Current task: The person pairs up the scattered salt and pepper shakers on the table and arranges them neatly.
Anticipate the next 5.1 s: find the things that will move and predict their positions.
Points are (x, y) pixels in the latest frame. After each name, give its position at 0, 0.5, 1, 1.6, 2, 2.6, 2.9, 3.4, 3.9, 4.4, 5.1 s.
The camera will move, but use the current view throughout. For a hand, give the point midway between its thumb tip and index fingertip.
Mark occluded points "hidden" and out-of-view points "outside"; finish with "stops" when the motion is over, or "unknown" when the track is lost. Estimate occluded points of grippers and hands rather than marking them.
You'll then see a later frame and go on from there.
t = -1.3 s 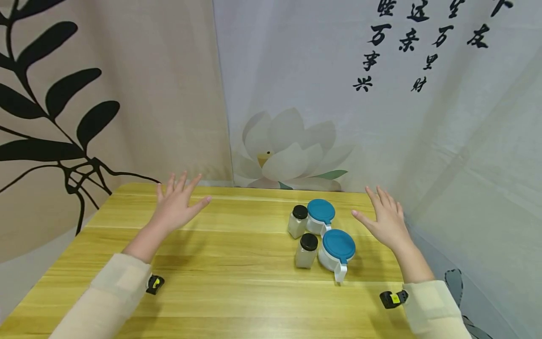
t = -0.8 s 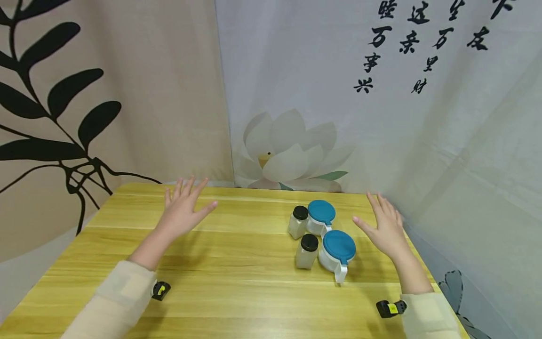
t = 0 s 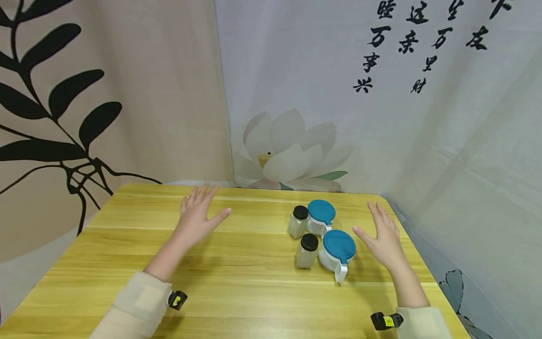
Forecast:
left hand: (220, 197) (230, 202) unknown
right hand: (356, 213) (355, 219) (352, 224) (349, 230) (349, 234) (345, 238) (342, 239) (342, 242) (342, 244) stops

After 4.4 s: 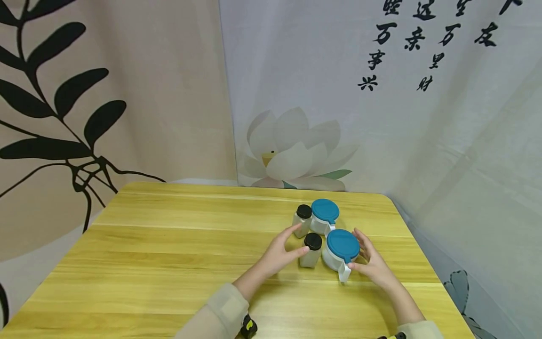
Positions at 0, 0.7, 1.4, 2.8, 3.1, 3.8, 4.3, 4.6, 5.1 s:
left hand: (300, 234) (306, 236) (310, 238) (311, 240) (311, 240) (310, 241) (307, 240) (306, 240) (303, 239)

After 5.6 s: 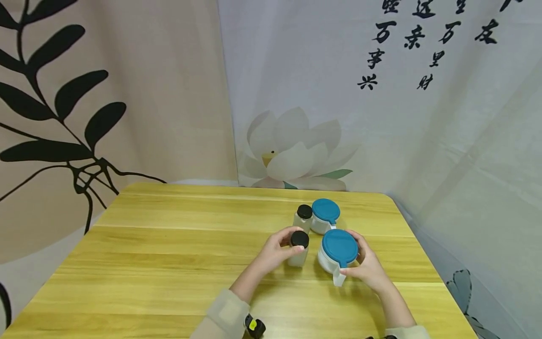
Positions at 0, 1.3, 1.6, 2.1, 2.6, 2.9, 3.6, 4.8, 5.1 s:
glass shaker with black cap: (298, 249) (280, 248) (276, 249) (268, 247) (258, 247) (250, 247) (239, 247) (215, 246) (210, 247)
large white jug with blue lid: (338, 252) (325, 252) (321, 251) (313, 252) (306, 252) (302, 251) (290, 250) (268, 254) (263, 253)
left hand: (298, 238) (280, 239) (276, 240) (268, 239) (256, 238) (249, 238) (236, 239) (210, 237) (205, 238)
right hand: (337, 248) (324, 248) (320, 247) (312, 248) (304, 248) (300, 248) (288, 247) (267, 250) (261, 249)

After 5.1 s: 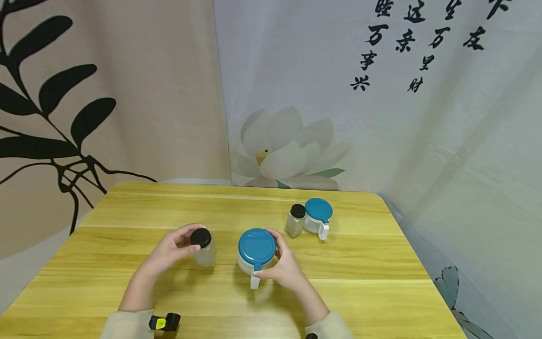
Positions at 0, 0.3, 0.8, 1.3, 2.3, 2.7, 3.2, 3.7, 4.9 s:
glass shaker with black cap: (203, 247) (198, 248) (194, 251) (190, 251) (185, 253) stops
large white jug with blue lid: (257, 252) (251, 254) (242, 255) (235, 255) (226, 257) (224, 257) (223, 257) stops
left hand: (198, 238) (194, 239) (189, 241) (185, 241) (179, 242) stops
right hand: (255, 249) (249, 250) (239, 251) (232, 251) (222, 253) (221, 253) stops

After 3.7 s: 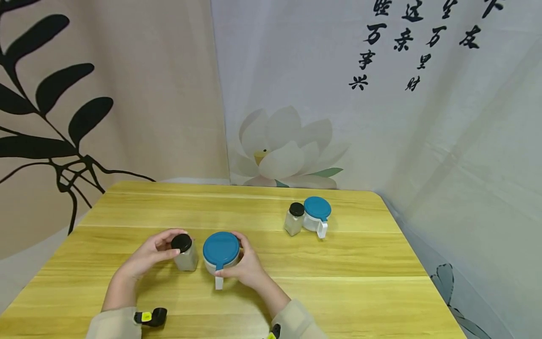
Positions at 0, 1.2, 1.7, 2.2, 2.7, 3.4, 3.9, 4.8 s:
left hand: (179, 242) (180, 242) (180, 242) (181, 240) (180, 238) (181, 233) (178, 228) (179, 222)
right hand: (219, 250) (217, 250) (217, 250) (219, 249) (219, 249) (223, 245) (232, 242) (244, 238)

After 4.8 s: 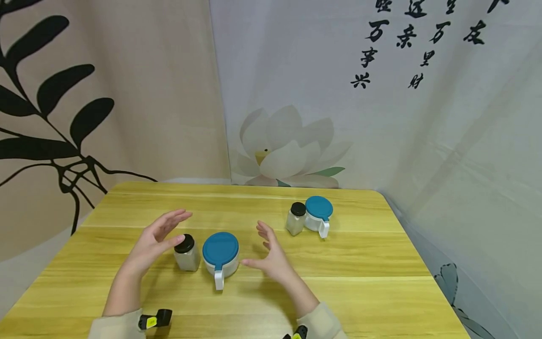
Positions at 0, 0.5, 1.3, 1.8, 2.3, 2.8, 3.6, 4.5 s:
left hand: (180, 223) (185, 221) (204, 223) (213, 223) (226, 225) (240, 222) (254, 215) (274, 214)
right hand: (246, 238) (254, 233) (268, 225) (280, 219) (288, 216) (294, 217) (306, 216) (318, 214)

